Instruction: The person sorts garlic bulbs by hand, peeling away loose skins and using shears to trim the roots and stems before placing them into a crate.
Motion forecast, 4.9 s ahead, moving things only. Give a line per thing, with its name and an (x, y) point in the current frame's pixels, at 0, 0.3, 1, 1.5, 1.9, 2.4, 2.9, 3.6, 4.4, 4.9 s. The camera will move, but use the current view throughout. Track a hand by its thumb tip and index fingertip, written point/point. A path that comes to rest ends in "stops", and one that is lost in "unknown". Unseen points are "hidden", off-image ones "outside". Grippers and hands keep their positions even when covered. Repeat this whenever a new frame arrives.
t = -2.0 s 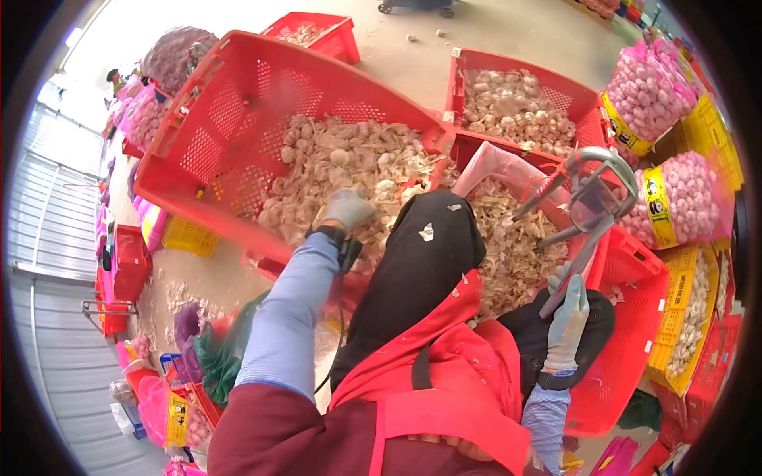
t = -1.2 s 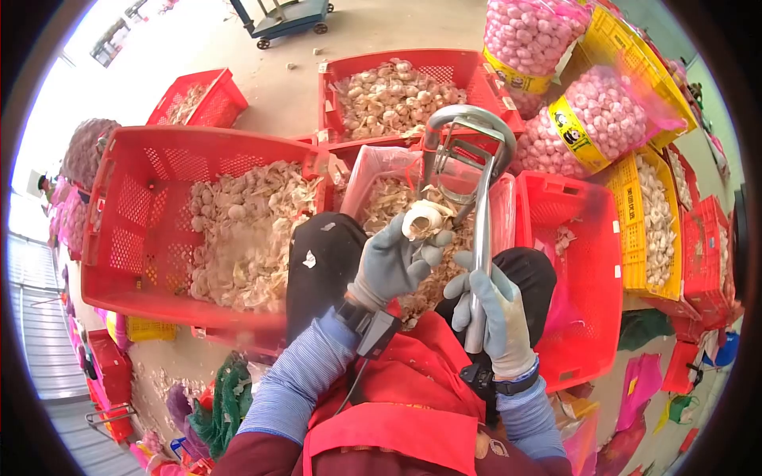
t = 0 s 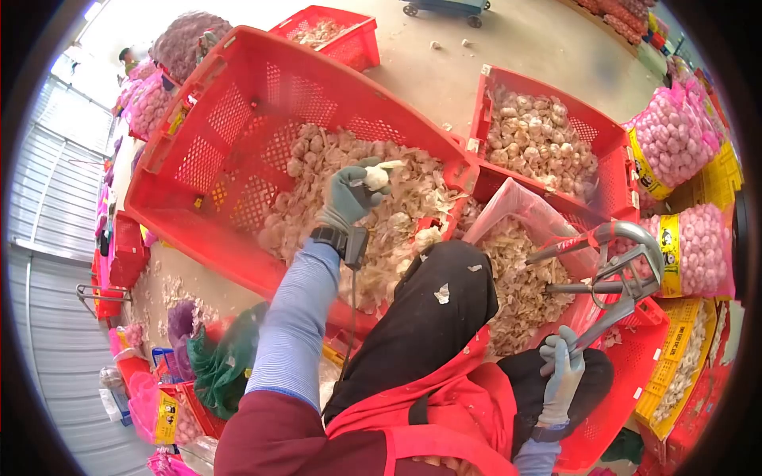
metal garlic shears lever: (595, 328) (595, 331) (592, 332) (600, 345) (601, 361) (596, 345) (597, 339) (597, 345) (589, 346) (589, 346)
white garlic bulb: (376, 177) (400, 185) (389, 185) (536, 294) (567, 316) hidden hidden hidden hidden hidden
white garlic bulb: hidden hidden (378, 211) (489, 340) (527, 352) (528, 325) (565, 299) (554, 282) (547, 341) (534, 350)
left hand: (362, 169)/(377, 161) (390, 176)/(401, 166) (380, 183)/(392, 179) (523, 300)/(540, 278) (560, 326)/(567, 301) (540, 268)/(549, 275) (572, 253)/(574, 265) (557, 236)/(567, 248) (547, 311)/(560, 308) (535, 351)/(536, 343)
right hand: (562, 342)/(563, 330) (563, 341)/(563, 331) (562, 341)/(563, 330) (572, 378)/(568, 355) (582, 391)/(574, 366) (570, 373)/(579, 350) (574, 370)/(573, 351) (577, 377)/(567, 359) (548, 358)/(560, 337) (532, 370)/(555, 339)

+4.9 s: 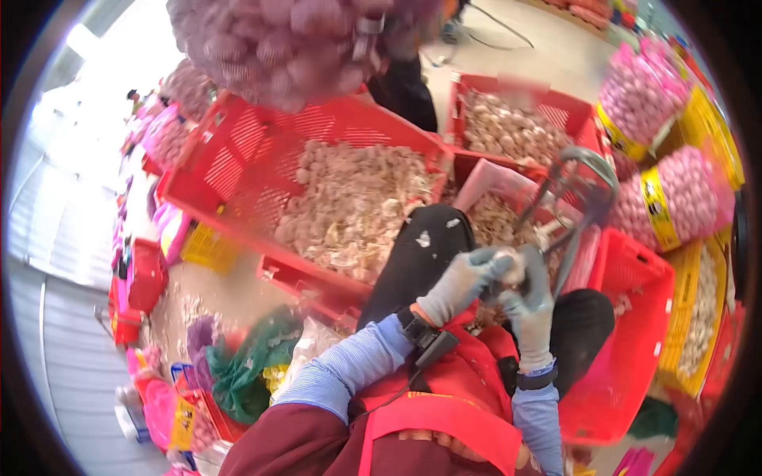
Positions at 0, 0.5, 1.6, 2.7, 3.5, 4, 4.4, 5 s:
purple mesh sack of garlic: (298, 42) (298, 42) (298, 42) (298, 42) (280, 94) (290, 87) (261, 60) (244, 121)
white garlic bulb: (510, 267) (494, 268) (633, 351) hidden hidden hidden hidden hidden
left hand: (508, 263)/(512, 265) (264, 242)/(222, 245) (268, 235)/(248, 237) (267, 235)/(235, 245) (223, 155)/(232, 157) (227, 152)/(238, 152) (200, 125)/(204, 118) (181, 135)/(186, 128)
right hand: (512, 283)/(527, 255) (497, 254)/(490, 246) (635, 355)/(635, 338) (539, 201)/(508, 179) (373, 192)/(355, 176) (397, 171)/(378, 168) (365, 137)/(361, 126) (320, 145)/(314, 142)

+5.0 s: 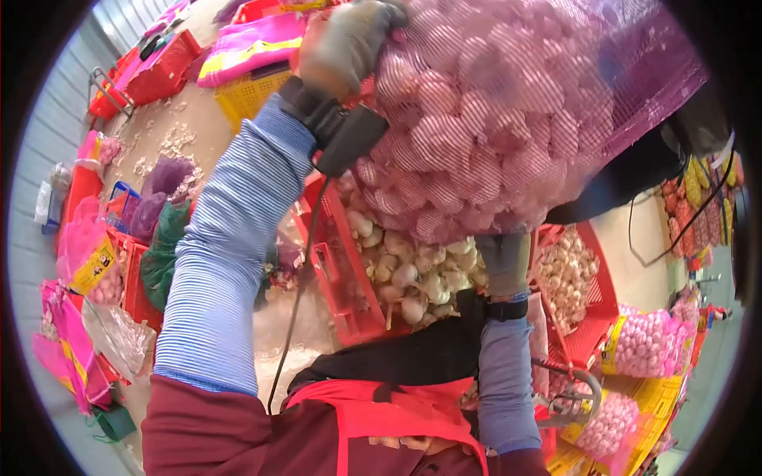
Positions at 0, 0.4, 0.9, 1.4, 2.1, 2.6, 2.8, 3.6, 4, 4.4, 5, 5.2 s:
purple mesh sack of garlic: (488, 113) (492, 125) (476, 103) (461, 91) (440, 83) (463, 130) (454, 116) (485, 116) stops
white garlic bulb: hidden hidden hidden hidden hidden (536, 268) (536, 268) (549, 276) (533, 337) (509, 400) (526, 396) (533, 396)
left hand: (392, 14)/(405, 13) (375, 13)/(387, 6) outside outside outside (491, 201)/(555, 103) (435, 138)/(458, 99) (494, 97)/(523, 69) (503, 421)/(529, 410) (517, 421)/(528, 399) (540, 415)/(540, 404) (549, 414)/(550, 402)
right hand: (504, 213)/(499, 200) (510, 215)/(500, 207) (507, 192)/(519, 161) (540, 119)/(526, 96) (497, 144)/(490, 126) (472, 154)/(461, 151) (480, 172)/(471, 170) (555, 280)/(553, 275) (518, 415)/(516, 398) (520, 439)/(528, 433) (516, 444)/(514, 432) (516, 443)/(515, 431)

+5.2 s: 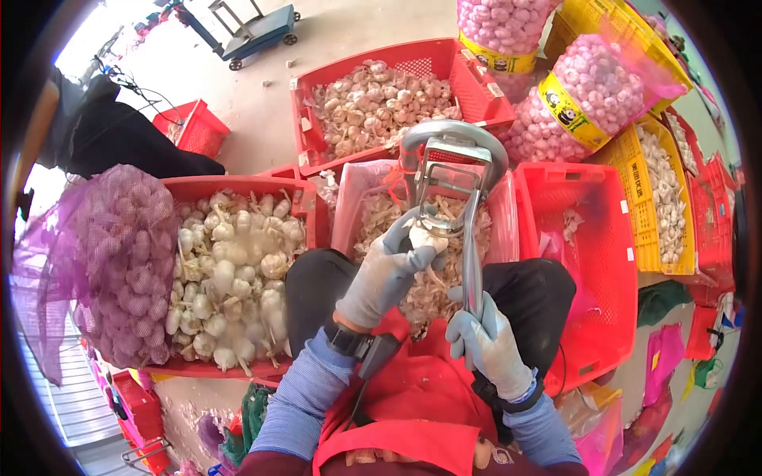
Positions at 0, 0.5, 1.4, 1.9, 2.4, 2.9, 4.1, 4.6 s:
metal garlic shears lever: (472, 264) (472, 267) (478, 284) (478, 280) (471, 261) stops
white garlic bulb: (427, 237) (427, 238) (410, 243) (419, 239) (405, 256) (407, 300) (339, 276) (330, 294)
left hand: (436, 242)/(437, 219) (435, 240)/(441, 230) (394, 226)/(411, 229) (396, 236)/(422, 229) (375, 243)/(410, 246) (388, 306)/(415, 300) (321, 261)/(339, 248) (305, 260)/(337, 273)
right hand: (461, 315)/(453, 296) (459, 315)/(456, 310) (475, 327)/(457, 310) (475, 327)/(456, 312) (456, 298)/(481, 263) (409, 320)/(413, 299) (454, 277)/(461, 276) (446, 258)/(458, 256)

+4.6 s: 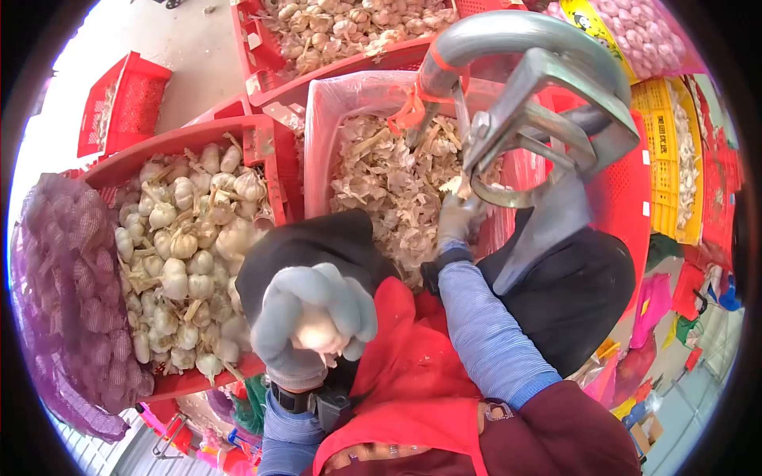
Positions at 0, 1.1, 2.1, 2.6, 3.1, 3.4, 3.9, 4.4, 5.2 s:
white garlic bulb: (319, 331) (381, 461) outside (432, 429) (436, 373) (447, 378) (463, 353) (371, 348) (428, 296)
left hand: (266, 310)/(327, 316) (354, 474)/(366, 452) outside/(405, 471) (427, 463)/(432, 397) (426, 355)/(436, 348) (426, 384)/(427, 373) (468, 443)/(472, 435) (395, 360)/(359, 317) (447, 329)/(436, 252)
right hand: (449, 193)/(463, 188) (424, 342)/(417, 309) (430, 475)/outside (452, 441)/(468, 408) (433, 398)/(446, 365) (422, 403)/(446, 366) (505, 350)/(449, 315) (469, 373)/(470, 331) (566, 304)/(587, 270)

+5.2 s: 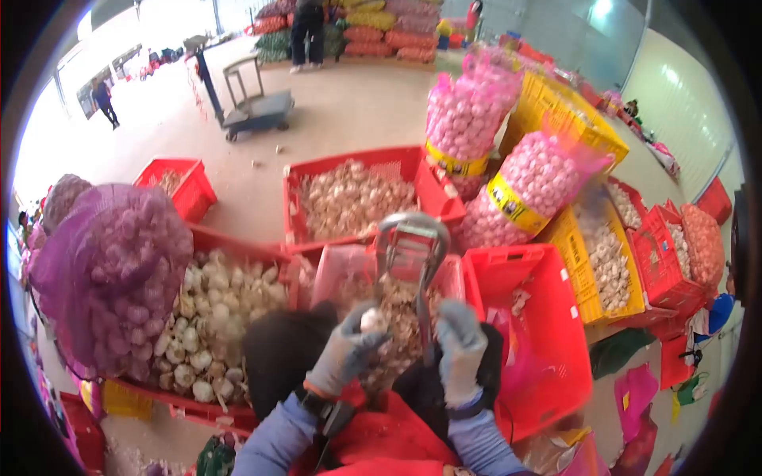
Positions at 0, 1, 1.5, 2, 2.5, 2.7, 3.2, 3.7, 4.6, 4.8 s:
white garlic bulb: (373, 321) (390, 291) (391, 290) (389, 315) (412, 340) (391, 354) hidden hidden hidden hidden
white garlic bulb: hidden hidden hidden hidden hidden hidden hidden (187, 336) (390, 302) (392, 298)
left hand: (381, 332)/(378, 306) (403, 302)/(388, 280) (407, 298)/(388, 277) (392, 330)/(388, 299) (379, 366)/(376, 325) (404, 377)/(390, 332) (204, 329)/(204, 328) (197, 347)/(180, 321) (396, 315)/(386, 288) (399, 311)/(389, 285)
right hand: (443, 321)/(449, 302) (426, 333)/(412, 337) (418, 335)/(411, 339) (419, 343)/(427, 312) (437, 336)/(401, 343) (408, 355)/(382, 370) (401, 352)/(393, 343) (406, 352)/(397, 346) (427, 332)/(413, 329) (424, 336)/(413, 331)

